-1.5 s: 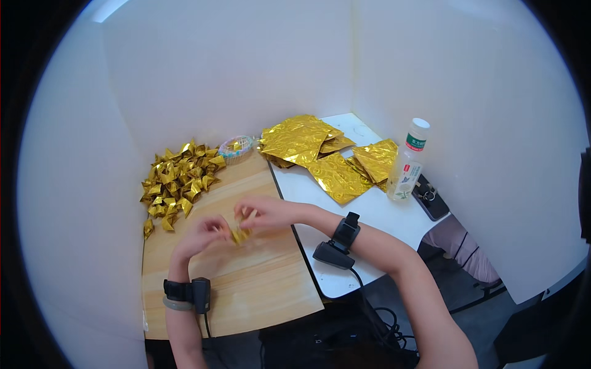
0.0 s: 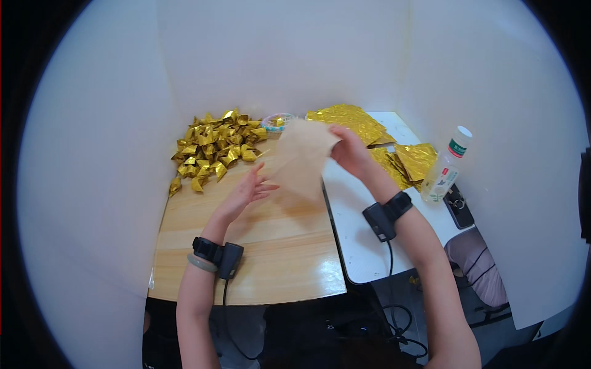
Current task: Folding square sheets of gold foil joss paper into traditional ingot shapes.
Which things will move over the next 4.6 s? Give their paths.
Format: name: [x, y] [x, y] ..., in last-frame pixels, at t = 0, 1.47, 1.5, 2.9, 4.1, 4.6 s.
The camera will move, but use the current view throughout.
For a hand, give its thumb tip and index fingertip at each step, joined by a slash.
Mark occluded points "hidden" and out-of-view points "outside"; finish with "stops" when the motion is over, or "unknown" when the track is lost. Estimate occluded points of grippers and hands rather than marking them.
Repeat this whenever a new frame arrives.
gold foil joss paper sheet: [300, 159] [274, 180] [275, 181] [282, 201] [284, 206] [283, 179]
left hand: [261, 178]/[265, 167] [260, 178]/[262, 173] [262, 179]/[263, 174] [271, 195]/[272, 190] [279, 192]/[283, 195] [267, 186]/[268, 180]
right hand: [331, 130]/[321, 131] [305, 168]/[301, 162] [303, 171]/[300, 165] [299, 184]/[297, 184] [302, 176]/[295, 169] [305, 182]/[298, 166]

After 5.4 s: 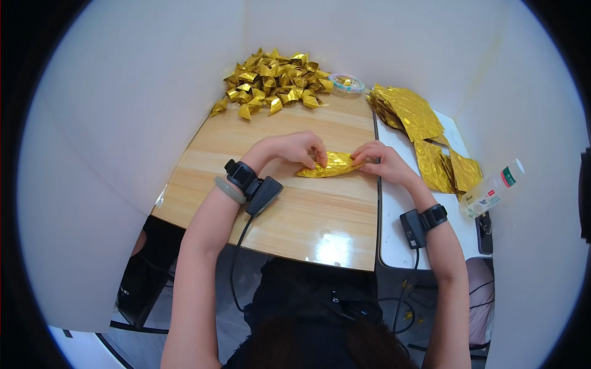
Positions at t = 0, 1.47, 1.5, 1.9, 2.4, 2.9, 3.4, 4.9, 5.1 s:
gold foil joss paper sheet: [331, 165] [330, 171] [330, 171] [331, 172] [332, 161] [332, 156] [340, 151] [333, 167] [337, 160]
left hand: [315, 167]/[323, 164] [317, 174]/[323, 160] [317, 174]/[323, 158] [306, 186]/[328, 160] [307, 169]/[326, 151] [311, 144]/[311, 140] [317, 154]/[322, 146] [317, 163]/[316, 150] [321, 157]/[316, 148]
right hand: [363, 168]/[358, 163] [348, 173]/[349, 161] [348, 172]/[349, 162] [351, 174]/[345, 151] [351, 176]/[347, 154] [359, 158]/[355, 142] [361, 157]/[361, 138] [351, 174]/[352, 162] [352, 172]/[355, 163]

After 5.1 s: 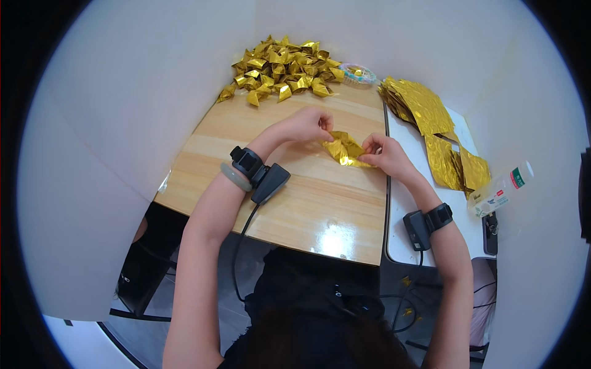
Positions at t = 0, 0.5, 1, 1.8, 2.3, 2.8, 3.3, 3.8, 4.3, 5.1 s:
gold foil joss paper sheet: [345, 149] [345, 155] [341, 158] [348, 129] [347, 130] [351, 131] [357, 133] [346, 142] [345, 142] [346, 149]
left hand: [329, 145]/[325, 137] [333, 158]/[337, 152] [313, 166]/[313, 160] [330, 135]/[337, 128] [329, 130]/[330, 123] [327, 132]/[336, 120] [331, 133]/[339, 126] [324, 145]/[337, 137] [327, 149]/[339, 137] [326, 153]/[331, 148]
right hand: [361, 162]/[364, 154] [370, 165]/[364, 157] [366, 169]/[369, 161] [366, 136]/[374, 127] [373, 134]/[371, 139] [372, 139]/[377, 119] [383, 136]/[373, 122] [371, 151]/[367, 143] [361, 144]/[364, 131] [377, 154]/[369, 150]

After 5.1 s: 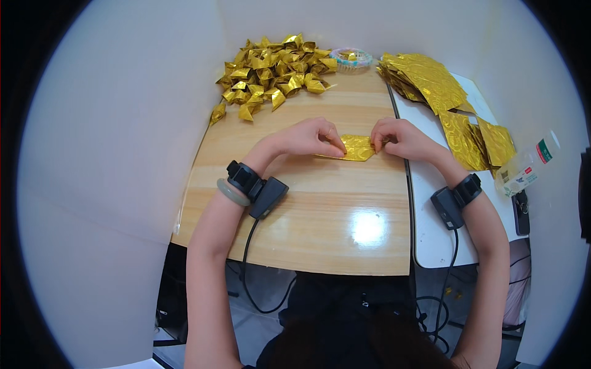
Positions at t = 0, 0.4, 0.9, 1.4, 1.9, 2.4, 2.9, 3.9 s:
left hand: [335, 157]/[340, 150] [334, 163]/[340, 145] [342, 165]/[343, 147] [342, 140]/[339, 138] [344, 140]/[344, 137] [344, 148]/[360, 141] [347, 151]/[359, 142] [343, 148]/[351, 129]
right hand: [390, 146]/[381, 144] [379, 157]/[376, 145] [371, 163]/[371, 146] [373, 142]/[367, 131] [373, 145]/[365, 135] [373, 152]/[375, 139] [376, 147]/[375, 130] [369, 146]/[368, 133]

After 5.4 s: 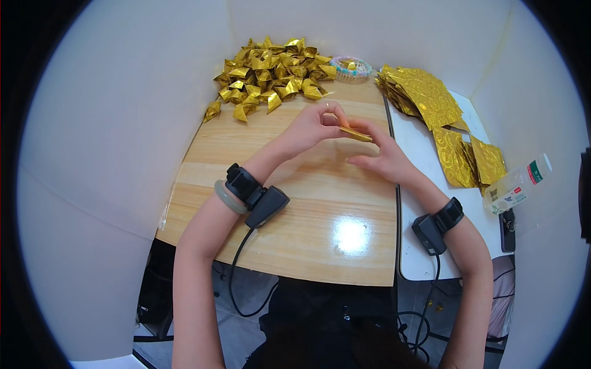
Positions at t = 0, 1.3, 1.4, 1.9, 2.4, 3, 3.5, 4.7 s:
gold foil joss paper sheet: [356, 134] [365, 150] [360, 150] [354, 147] [357, 149] [355, 140] [357, 146] [372, 120]
left hand: [344, 140]/[344, 133] [344, 155]/[354, 147] [344, 158]/[352, 148] [345, 154]/[348, 145] [346, 142]/[346, 140] [346, 147]/[348, 142] [357, 139]/[354, 146] [369, 121]/[365, 120]
right hand: [353, 150]/[353, 125] [387, 149]/[385, 143] [377, 145]/[374, 139] [365, 154]/[363, 141] [370, 153]/[364, 144] [364, 147]/[362, 137] [363, 143]/[361, 143] [362, 135]/[366, 121]

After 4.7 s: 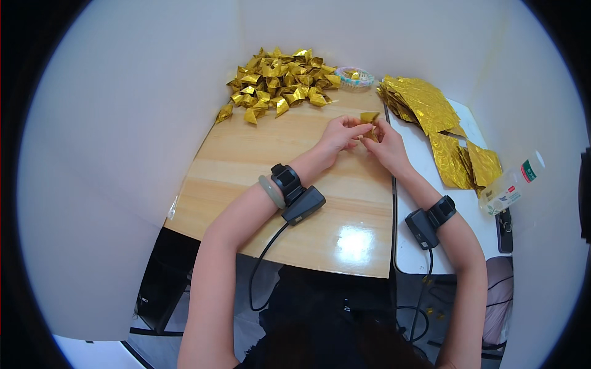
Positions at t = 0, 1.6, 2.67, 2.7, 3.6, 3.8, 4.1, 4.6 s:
gold foil joss paper sheet: [369, 125] [366, 133] [364, 133] [366, 133] [359, 148] stops
left hand: [366, 126]/[364, 126] [358, 123]/[366, 129] [357, 123]/[361, 121] [359, 124]/[361, 120] [357, 131]/[360, 136] [347, 123]/[351, 125] [337, 144]/[349, 141] [342, 150]/[349, 145]
right hand: [360, 140]/[365, 127] [376, 126]/[366, 129] [374, 127]/[367, 127] [375, 127]/[368, 126] [366, 140]/[367, 139] [373, 137]/[370, 132] [377, 150]/[370, 142] [373, 154]/[369, 147]

